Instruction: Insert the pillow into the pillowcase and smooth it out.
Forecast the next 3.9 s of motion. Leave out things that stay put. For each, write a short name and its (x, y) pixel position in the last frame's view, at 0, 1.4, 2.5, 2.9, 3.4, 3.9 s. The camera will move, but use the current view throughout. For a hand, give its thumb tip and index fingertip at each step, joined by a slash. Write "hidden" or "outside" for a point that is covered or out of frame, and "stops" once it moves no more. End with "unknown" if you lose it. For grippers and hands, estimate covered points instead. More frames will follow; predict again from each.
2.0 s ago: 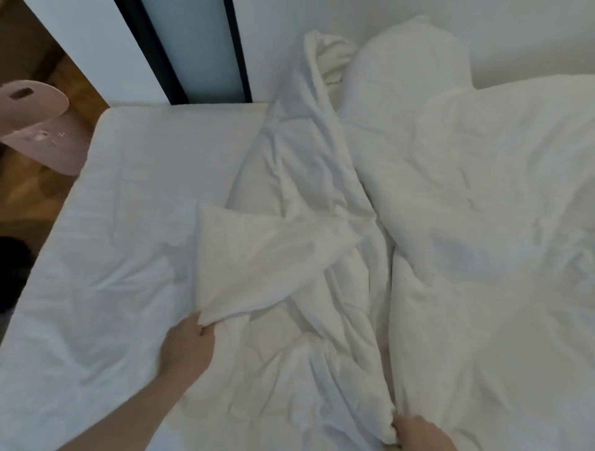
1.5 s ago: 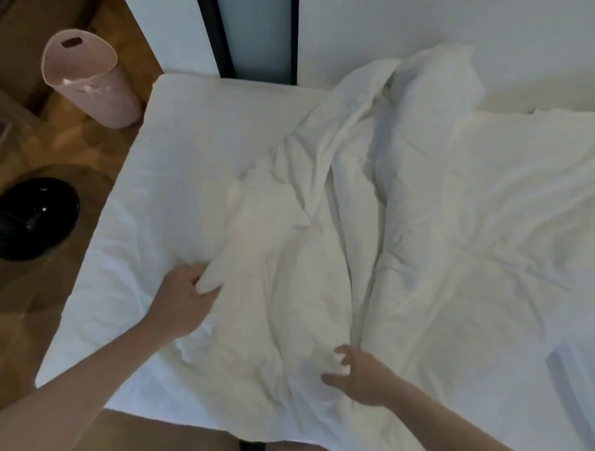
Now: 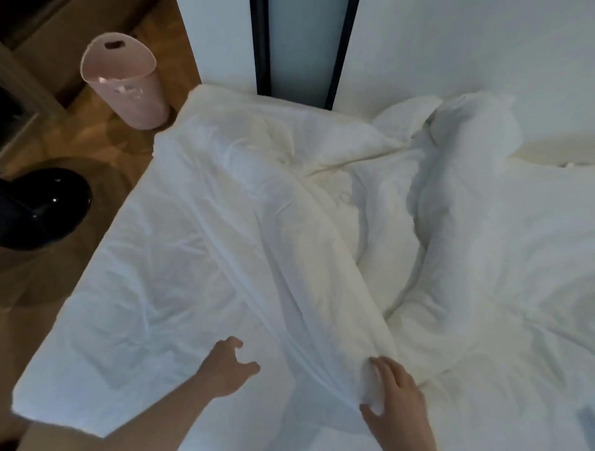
white duvet: (381, 242) (360, 262) (387, 261) (426, 348) (461, 425) hidden
left hand: (259, 366)/(241, 344) (247, 360)/(243, 345) (358, 394)/(354, 379) outside outside unknown
right hand: (356, 423)/(366, 366) outside/(375, 406) (456, 406)/(481, 417) outside unknown

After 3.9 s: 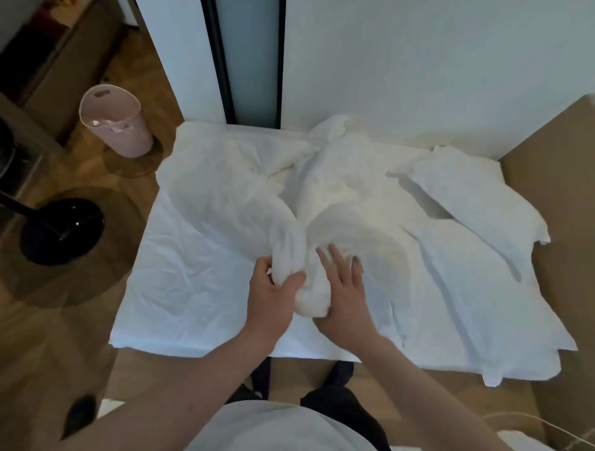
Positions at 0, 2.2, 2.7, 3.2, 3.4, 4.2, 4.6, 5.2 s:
white duvet: (284, 205) (281, 229) (307, 235) (331, 228) (345, 229) (342, 226) (315, 231) (289, 239)
left hand: (303, 270)/(290, 263) (292, 290)/(309, 294) (297, 311)/(295, 321) (292, 312)/(255, 282) (270, 281)/(251, 275) (370, 289)/(361, 303) (283, 271)/(291, 273) (221, 314)/(224, 274)
right hand: (314, 304)/(317, 256) (302, 302)/(294, 330) (452, 272)/(446, 267) (499, 272)/(507, 257) (522, 279)/(532, 269) (429, 319)/(430, 317) (401, 344)/(408, 347) (317, 333)/(312, 325)

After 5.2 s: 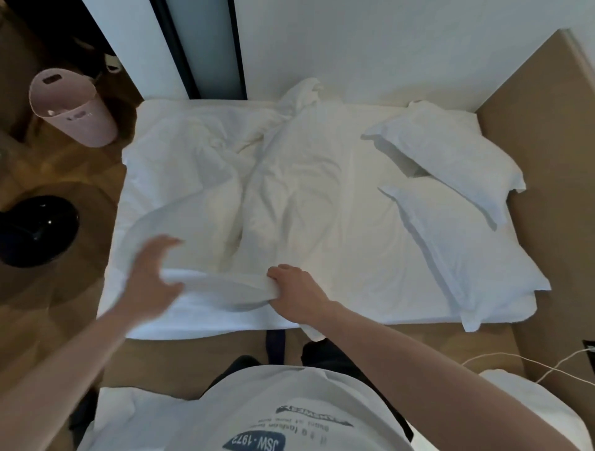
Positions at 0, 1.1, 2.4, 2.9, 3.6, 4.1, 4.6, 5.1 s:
white duvet: (242, 205) (257, 202) (296, 185) (325, 211) (368, 200) (371, 206) (362, 189) (362, 189)
left hand: (180, 288)/(179, 249) (261, 312)/(264, 269) (368, 254)/(375, 248) (411, 279)/(410, 265) (569, 183)/(555, 189) outside/(588, 253) (452, 206)/(442, 201) (413, 197)/(409, 192)
right hand: (279, 296)/(273, 289) (335, 265)/(326, 257) (506, 226)/(488, 220) (556, 249)/(557, 237) outside outside (553, 230)/(550, 219) (467, 188)/(476, 178)

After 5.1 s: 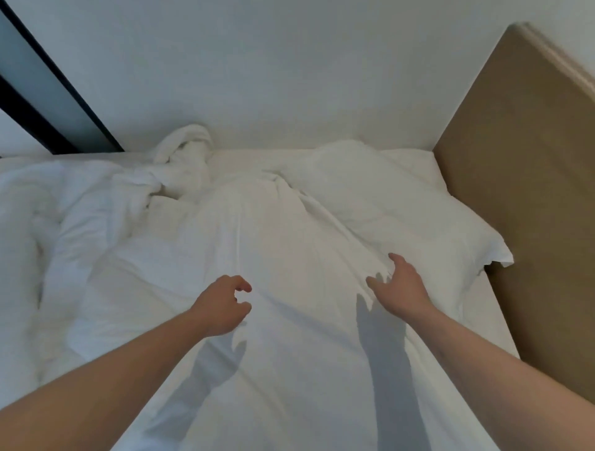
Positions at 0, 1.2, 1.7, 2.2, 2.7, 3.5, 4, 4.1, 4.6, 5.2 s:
white duvet: (205, 279) (175, 315) (178, 304) (152, 277) (150, 285) (491, 44) (411, 230) (411, 230) outside (254, 284)
left hand: (247, 303)/(251, 289) (313, 385)/(262, 361) (262, 349)/(262, 337) (275, 267)/(226, 257) (215, 293)/(228, 292) outside (394, 301)/(373, 275) (413, 337)/(382, 313) (520, 353)/(508, 361) (421, 361)/(406, 342)
right hand: (367, 278)/(391, 256) (387, 400)/(372, 393) (275, 299)/(315, 282) (307, 359)/(295, 364) (303, 303)/(330, 309) outside (463, 341)/(493, 339) (453, 387)/(475, 379) (580, 447)/outside (559, 410)/(572, 402)

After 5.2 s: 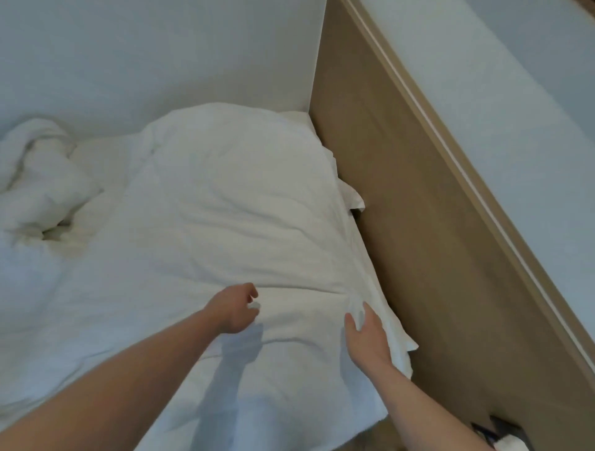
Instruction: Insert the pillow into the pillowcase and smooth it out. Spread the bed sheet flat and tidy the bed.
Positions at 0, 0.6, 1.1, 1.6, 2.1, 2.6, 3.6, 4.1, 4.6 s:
white duvet: (181, 265) (181, 265) (181, 265) (181, 265) outside outside outside outside outside
left hand: (259, 308)/(254, 296) outside outside outside outside outside outside outside outside
right hand: (350, 314)/(367, 305) (130, 273)/(147, 239) outside outside outside outside outside outside outside

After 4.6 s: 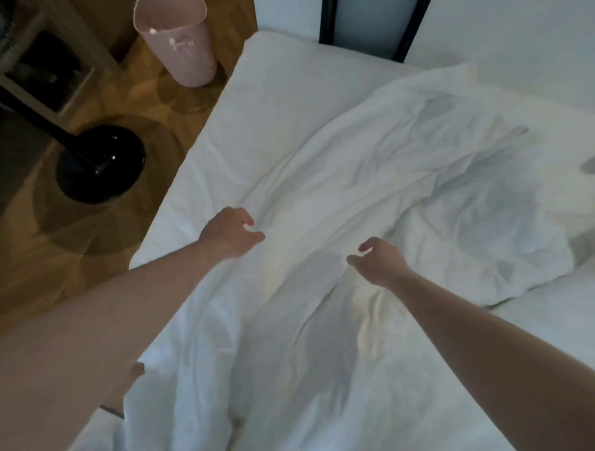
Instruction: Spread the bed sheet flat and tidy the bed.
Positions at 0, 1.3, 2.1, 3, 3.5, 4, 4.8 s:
white duvet: (381, 251) (396, 281) (446, 229) (378, 205) (403, 239) stops
left hand: (267, 235)/(253, 224) (350, 233)/(338, 209) (346, 105)/(338, 92) (294, 230)/(285, 202) (381, 241)/(374, 211) (533, 376)/(518, 333) outside
right hand: (348, 258)/(360, 254) (432, 240)/(492, 233) (505, 140)/(503, 142) (353, 248)/(372, 233) (484, 281)/(516, 261) outside outside

